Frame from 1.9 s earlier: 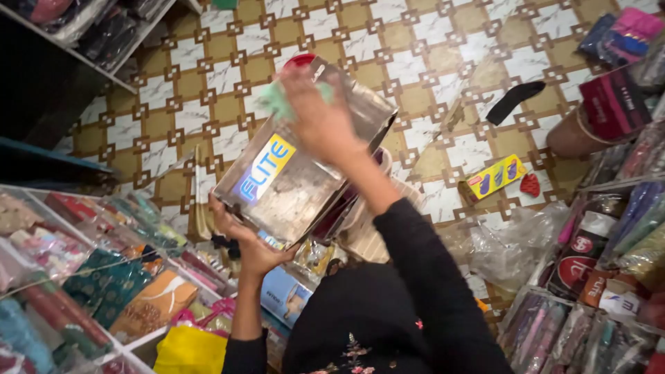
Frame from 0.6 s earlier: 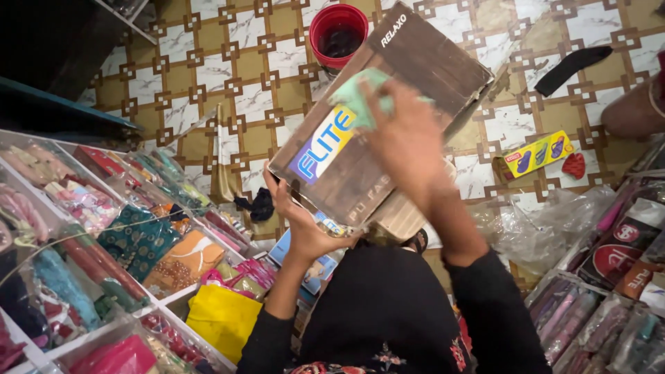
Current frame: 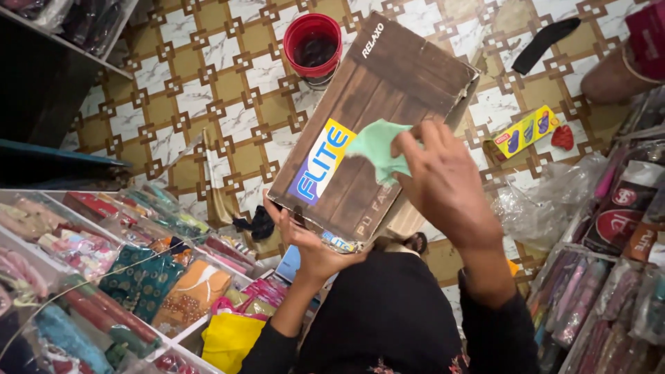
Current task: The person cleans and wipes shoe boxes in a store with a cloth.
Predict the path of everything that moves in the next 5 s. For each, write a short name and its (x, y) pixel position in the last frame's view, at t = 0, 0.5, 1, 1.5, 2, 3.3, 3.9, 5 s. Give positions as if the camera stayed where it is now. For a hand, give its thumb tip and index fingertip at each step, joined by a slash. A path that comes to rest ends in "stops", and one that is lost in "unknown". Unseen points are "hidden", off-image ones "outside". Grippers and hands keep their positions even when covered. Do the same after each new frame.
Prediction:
brown Flite shoe box: (374, 130) (386, 128) (391, 136) (403, 141) (401, 124) (394, 140) (402, 143) (397, 138)
light green cloth: (381, 148) (312, 167) (436, 58) (426, 47) (359, 177) (383, 146) (450, 46) (408, 129)
left hand: (374, 247)/(279, 217) (377, 242)/(287, 221) (388, 245)/(295, 209) (399, 231)/(315, 194) (395, 225)/(322, 196) (396, 236)/(315, 197) (399, 236)/(320, 193) (397, 233)/(310, 191)
right hand: (392, 180)/(389, 163) (326, 191)/(294, 154) (419, 90)/(426, 32) (404, 84)/(402, 29) (367, 217)/(336, 173) (369, 180)/(362, 130) (419, 71)/(434, 15) (386, 158)/(380, 111)

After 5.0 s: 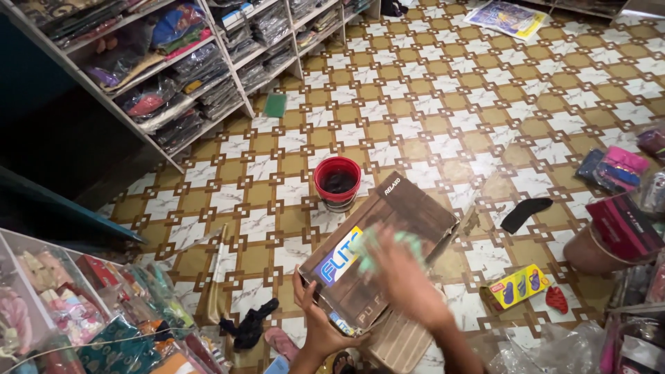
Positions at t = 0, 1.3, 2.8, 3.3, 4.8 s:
light green cloth: (387, 247) (357, 314) (331, 263) (413, 187) (390, 263)
left hand: (373, 335)/(307, 283) (349, 327)/(311, 288) (373, 335)/(300, 289) stops
right hand: (370, 267)/(368, 232) (330, 337)/(336, 324) (323, 302)/(299, 275) (390, 199)/(390, 172) (357, 284)/(359, 242)

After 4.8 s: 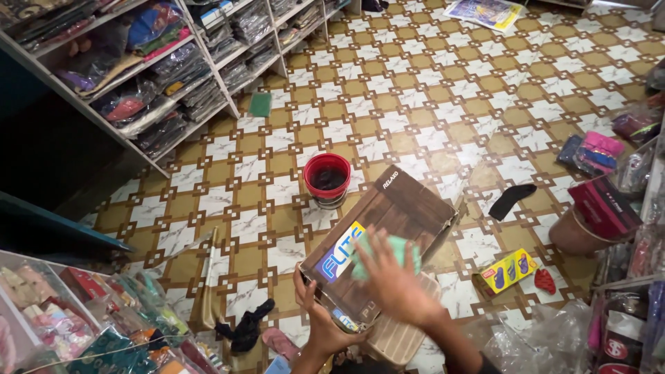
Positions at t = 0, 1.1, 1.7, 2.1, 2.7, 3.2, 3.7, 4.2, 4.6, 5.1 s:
brown Flite shoe box: (376, 245) (375, 237) (371, 236) (371, 238) (370, 238) (370, 235) (373, 236) (365, 230) stops
light green cloth: (386, 256) (364, 264) (370, 279) (427, 223) (395, 260) (379, 288) (441, 216) (366, 301) (424, 228) (368, 284)
left hand: (374, 327)/(309, 282) (369, 325)/(313, 264) (351, 306)/(315, 253) (353, 308)/(322, 258) (352, 307)/(318, 256) (357, 305)/(319, 255) (370, 312)/(332, 260) (358, 303)/(318, 255) (357, 303)/(316, 254) (341, 292)/(301, 249)
right hand: (354, 278)/(354, 237) (360, 283)/(332, 264) (359, 307)/(350, 291) (422, 245)/(435, 218) (379, 281)/(392, 256) (365, 306)/(384, 288) (436, 232)/(448, 210) (351, 335)/(377, 293) (414, 258)/(429, 224) (347, 331)/(352, 289)

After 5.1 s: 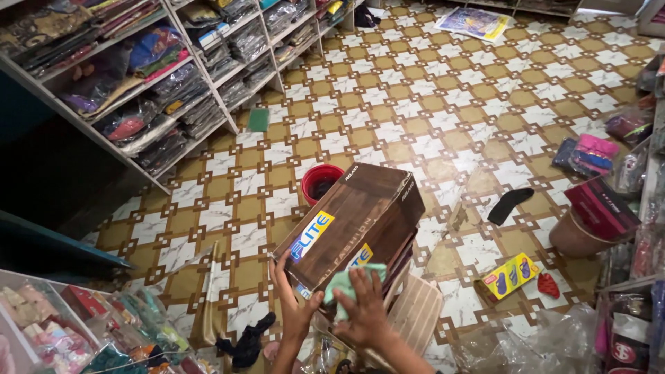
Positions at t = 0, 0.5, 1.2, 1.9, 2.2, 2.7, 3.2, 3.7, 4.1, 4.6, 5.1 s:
brown Flite shoe box: (347, 235) (347, 238) (352, 236) (358, 245) (362, 247) (371, 238) (367, 243) (363, 245) (366, 242) stops
light green cloth: (351, 285) (378, 275) (401, 227) (428, 220) (436, 215) (446, 300) (396, 328) (400, 329) (403, 317) (432, 277) (449, 254)
left hand: (324, 292)/(286, 253) (332, 295)/(286, 254) (345, 303)/(295, 257) (354, 317)/(304, 265) (349, 322)/(303, 266) (272, 232)/(293, 179) (319, 199)/(330, 149) (326, 208)/(327, 170) (356, 223)/(322, 176) (355, 230)/(331, 179) (357, 233)/(341, 181)
right hand: (332, 332)/(335, 289) (355, 308)/(378, 268) (389, 249)/(401, 221) (427, 233)/(439, 210) (450, 216)/(432, 206) (437, 298)/(464, 289) (377, 325)/(400, 313) (388, 328)/(414, 311) (403, 320)/(424, 298) (408, 288)/(422, 271) (442, 272)/(445, 254)

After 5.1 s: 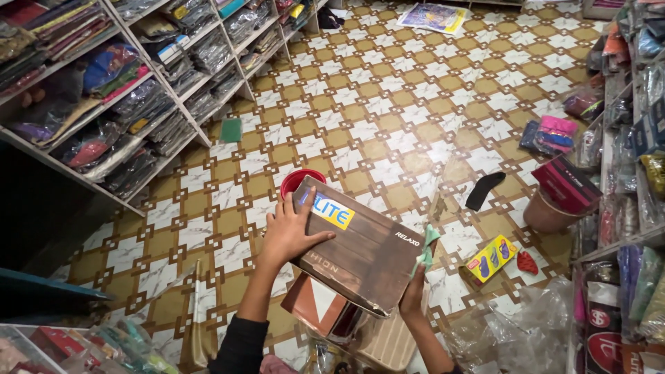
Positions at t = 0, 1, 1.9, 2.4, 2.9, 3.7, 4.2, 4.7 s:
light green cloth: (427, 247) (406, 303) (427, 263) (397, 319) hidden hidden hidden (431, 251)
right hand: (422, 266)/(424, 248) (399, 305)/(408, 285) (422, 280)/(428, 258) (405, 327)/(411, 303) (418, 286)/(403, 272) (401, 305)/(414, 286) (419, 275)/(407, 261) (429, 271)/(430, 251)

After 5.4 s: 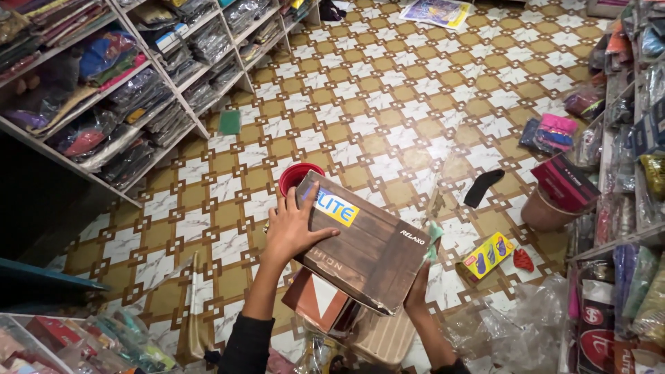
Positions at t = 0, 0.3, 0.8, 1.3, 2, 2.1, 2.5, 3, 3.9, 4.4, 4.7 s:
brown Flite shoe box: (353, 243) (354, 243) (356, 243) (356, 244) (356, 245) (356, 246) (354, 246) (354, 245) (346, 243) (346, 244) (343, 265)
light green cloth: (433, 241) (431, 249) (428, 263) (432, 258) (431, 248) (432, 248) (417, 286) (421, 239) (421, 224) (401, 297) (384, 295)
left hand: (338, 235)/(316, 181) (338, 234)/(316, 181) (339, 235)/(316, 181) (339, 238)/(317, 181) (339, 238)/(317, 183) (340, 238)/(318, 182) (338, 238)/(317, 183) (339, 237)/(317, 182) (285, 249)/(257, 239) (301, 231)/(277, 200) (321, 228)/(317, 186)
right hand: (423, 274)/(428, 253) (397, 309)/(408, 289) (424, 271)/(406, 257) (426, 276)/(438, 253) (433, 268)/(444, 242) (432, 265)/(438, 243) (407, 306)/(407, 289) (434, 251)/(428, 236) (433, 245)/(418, 234) (411, 301)/(390, 288) (387, 317)/(377, 305)

